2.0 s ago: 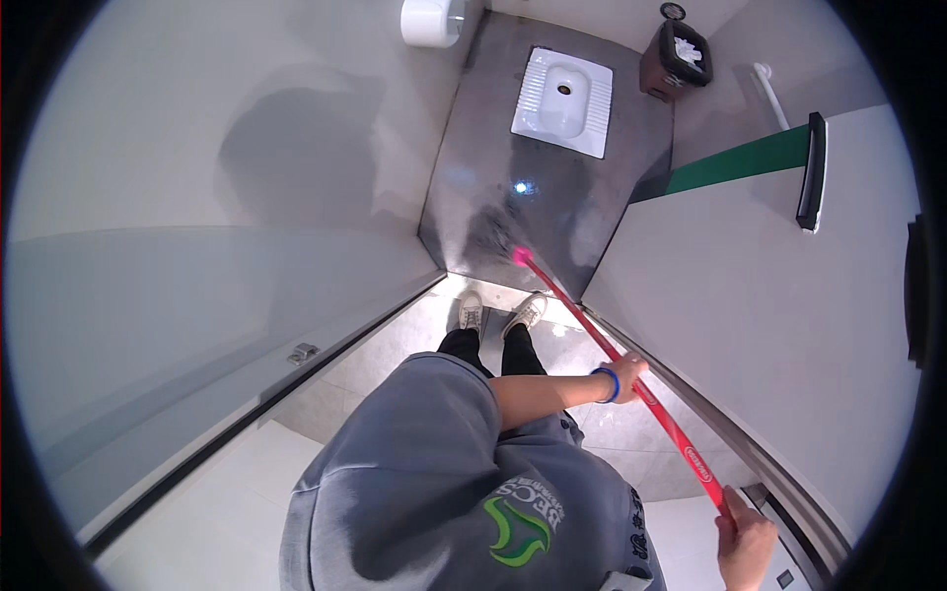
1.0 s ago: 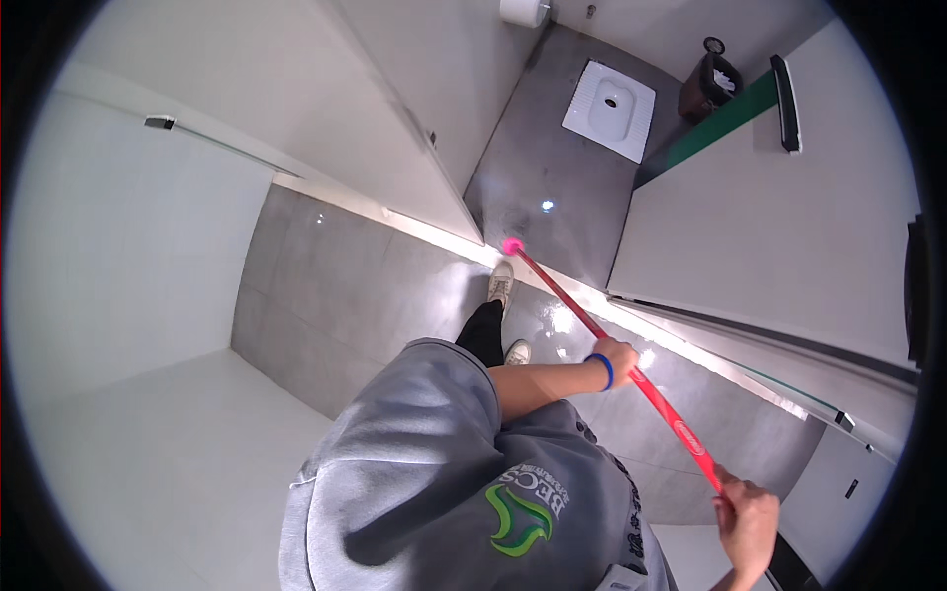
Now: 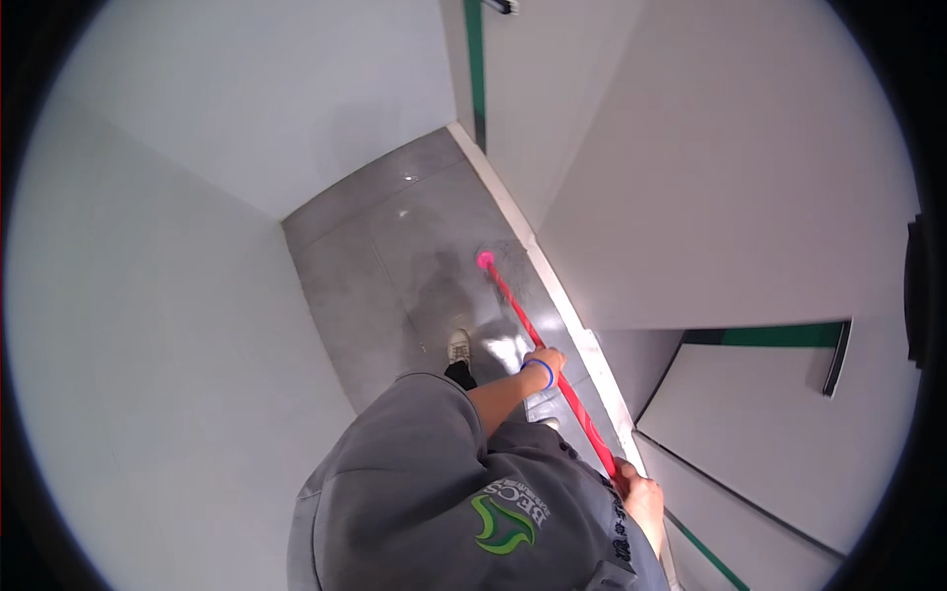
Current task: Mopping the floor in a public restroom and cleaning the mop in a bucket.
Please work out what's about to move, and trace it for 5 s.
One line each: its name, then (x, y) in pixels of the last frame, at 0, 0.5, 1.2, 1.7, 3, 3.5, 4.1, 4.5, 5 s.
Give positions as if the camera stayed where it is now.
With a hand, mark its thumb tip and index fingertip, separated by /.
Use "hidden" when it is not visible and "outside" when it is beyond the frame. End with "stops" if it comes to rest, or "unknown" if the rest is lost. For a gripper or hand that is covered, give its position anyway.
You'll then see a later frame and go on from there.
red-handled string mop: (536, 340) (451, 202) (474, 75) (433, 55) (485, 136) (547, 81) (483, 139) (480, 104) (415, 100)
grey stall door with green stripe: (547, 74) (547, 74) outside (633, 20) (560, 53) stops
left hand: (555, 376)/(558, 366) (573, 110)/(552, 80) outside (557, 28)/(559, 26) (466, 183)/(469, 186) (478, 98)/(485, 105) (467, 172)/(486, 174) (493, 158)/(494, 159) (452, 134)/(452, 136)
right hand: (618, 485)/(623, 464) (523, 298)/(527, 285) (565, 106)/(557, 97) (500, 55)/(491, 49) (415, 148)/(437, 149) (529, 102)/(540, 108) (406, 147)/(418, 151) (473, 51)/(473, 46) (471, 38)/(463, 35)

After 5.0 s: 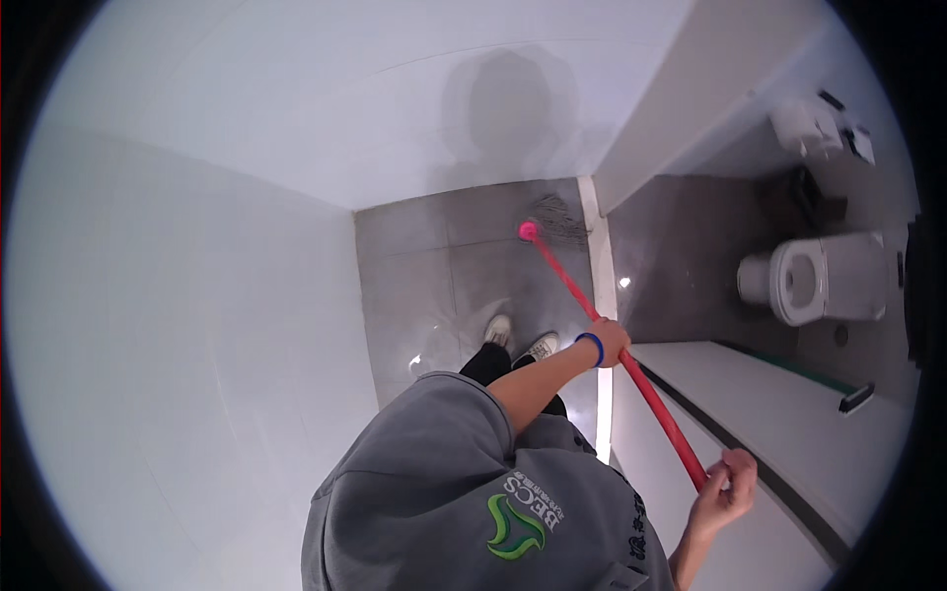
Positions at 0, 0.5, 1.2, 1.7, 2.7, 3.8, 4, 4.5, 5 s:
red-handled string mop: (599, 322) (398, 344) (549, 435) (490, 493) (625, 584) outside outside outside outside
left hand: (615, 359)/(614, 354) (441, 344)/(432, 341) (617, 412)/(597, 410) (522, 469)/(514, 466) (650, 548)/(637, 547) outside outside outside outside
right hand: (725, 469)/(725, 460) (488, 434)/(483, 430) outside outside outside outside outside outside outside

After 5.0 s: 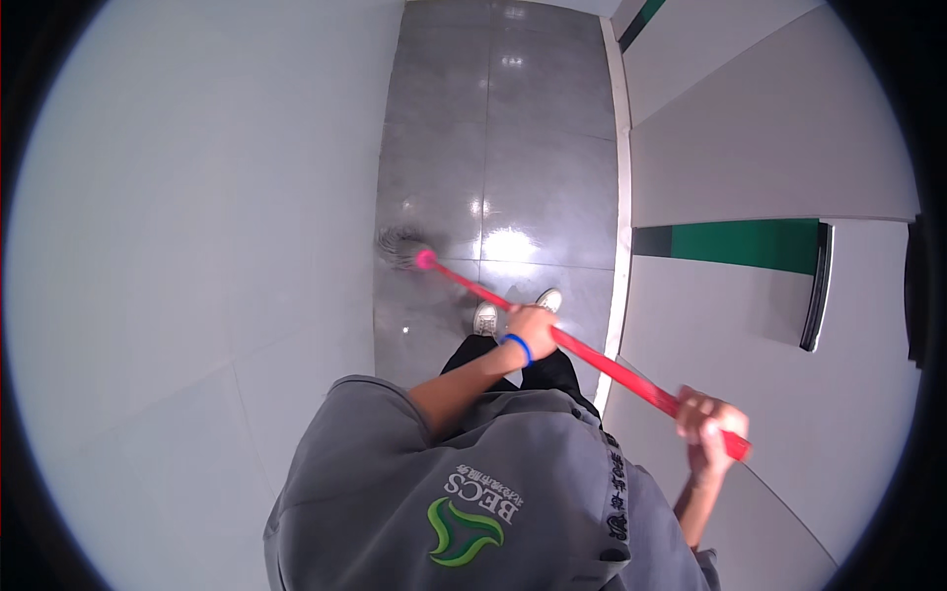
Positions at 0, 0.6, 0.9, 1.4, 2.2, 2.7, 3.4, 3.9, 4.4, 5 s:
red-handled string mop: (540, 325) (639, 402) (604, 433) (567, 453) (519, 537) (511, 549) (575, 579) (462, 583) outside outside
left hand: (560, 332)/(549, 332) (649, 395)/(634, 393) (597, 410)/(588, 410) (565, 429)/(559, 429) (546, 503)/(535, 502) (518, 513)/(510, 514) (594, 548)/(586, 547) (470, 555)/(464, 554) (554, 575)/(550, 576) (551, 590)/(548, 590)
right hand: (711, 423)/(708, 439) (658, 560)/(682, 542) (687, 563)/(694, 547) (669, 537)/(671, 539) outside outside outside outside outside outside

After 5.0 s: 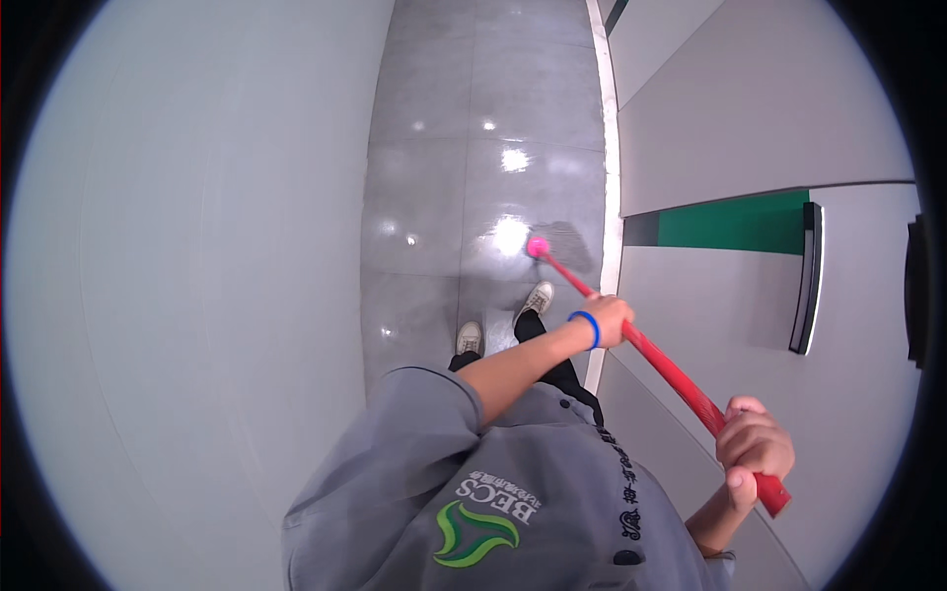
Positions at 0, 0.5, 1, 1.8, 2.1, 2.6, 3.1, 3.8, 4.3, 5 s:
red-handled string mop: (621, 324) (424, 395) (534, 469) (499, 531) (420, 535) (497, 574) (509, 588) outside outside outside
left hand: (622, 333)/(616, 332) (448, 383)/(442, 384) (547, 440)/(541, 439) (517, 497)/(514, 496) (439, 504)/(435, 501) (533, 541)/(527, 541) (530, 559)/(525, 557) (505, 575)/(500, 573) (512, 589)/(507, 587) outside
right hand: (729, 478)/(741, 467) (510, 496)/(526, 506) (600, 590)/outside outside outside outside outside outside outside outside

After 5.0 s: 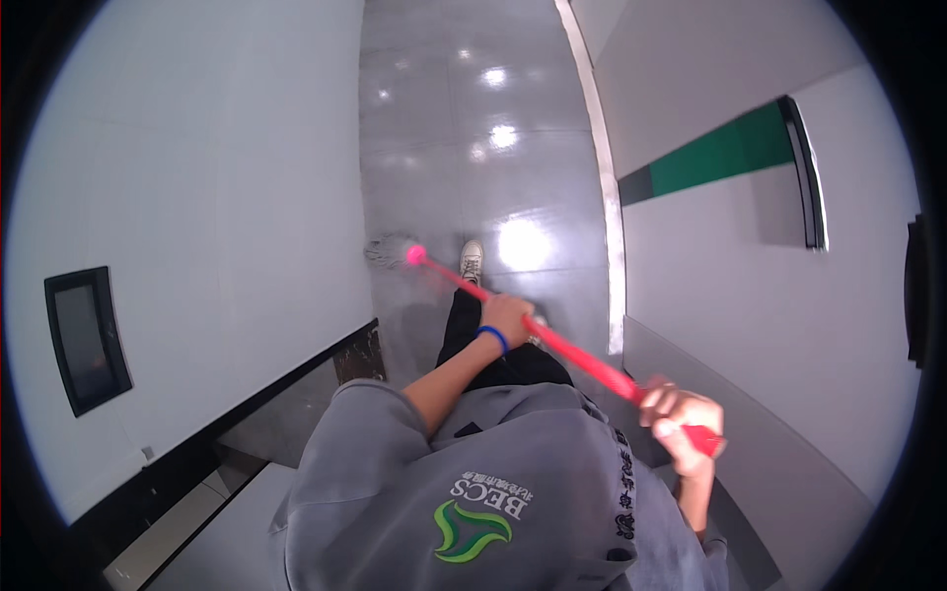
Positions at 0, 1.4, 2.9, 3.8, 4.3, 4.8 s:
red-handled string mop: (524, 321) (452, 479) (400, 566) (293, 506) (303, 508) (295, 520)
left hand: (532, 323)/(523, 323) (471, 452)/(464, 453) (427, 533)/(426, 532) (326, 453)/(325, 458) (343, 475)/(343, 478) (339, 486)/(340, 490)
right hand: (655, 426)/(671, 437) (525, 563)/(539, 568) outside (299, 589)/(293, 587) (256, 533)/(256, 530) (238, 548)/(234, 545)

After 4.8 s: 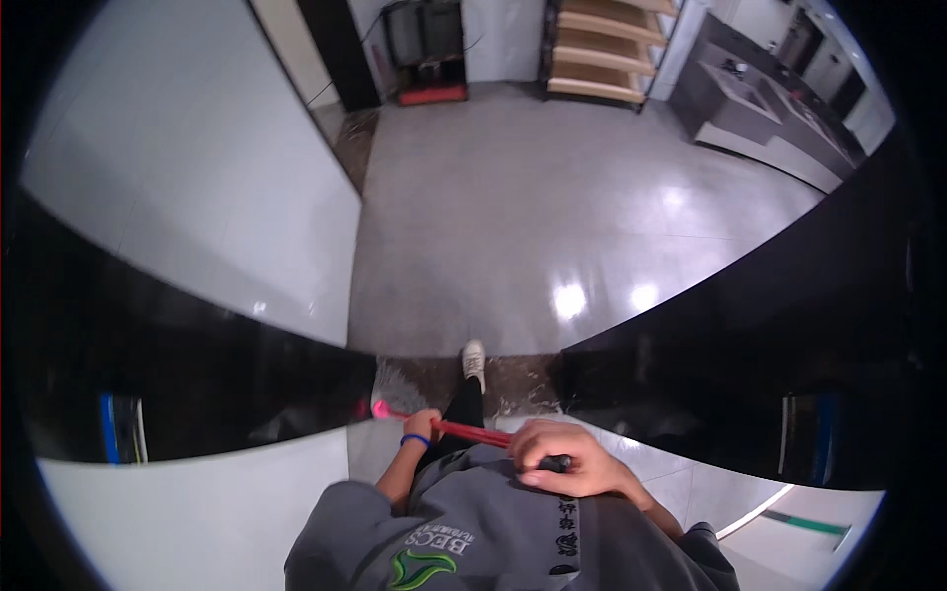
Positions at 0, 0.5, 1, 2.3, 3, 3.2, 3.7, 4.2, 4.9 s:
red-handled string mop: (448, 428) (424, 328) (413, 294) (427, 117) (385, 21) (376, 23) (359, 34) (360, 17) (315, 39)
left hand: (445, 425)/(437, 425) (452, 338)/(444, 344) (417, 341)/(412, 346) (427, 184)/(421, 189) (403, 48)/(398, 50) (396, 46)/(392, 49) (376, 61)/(374, 66) (377, 34)/(376, 39) (335, 60)/(334, 64)
right hand: (527, 477)/(536, 470) (441, 267)/(450, 256) (430, 180)/(433, 185) (450, 33)/(464, 35) outside outside outside outside outside

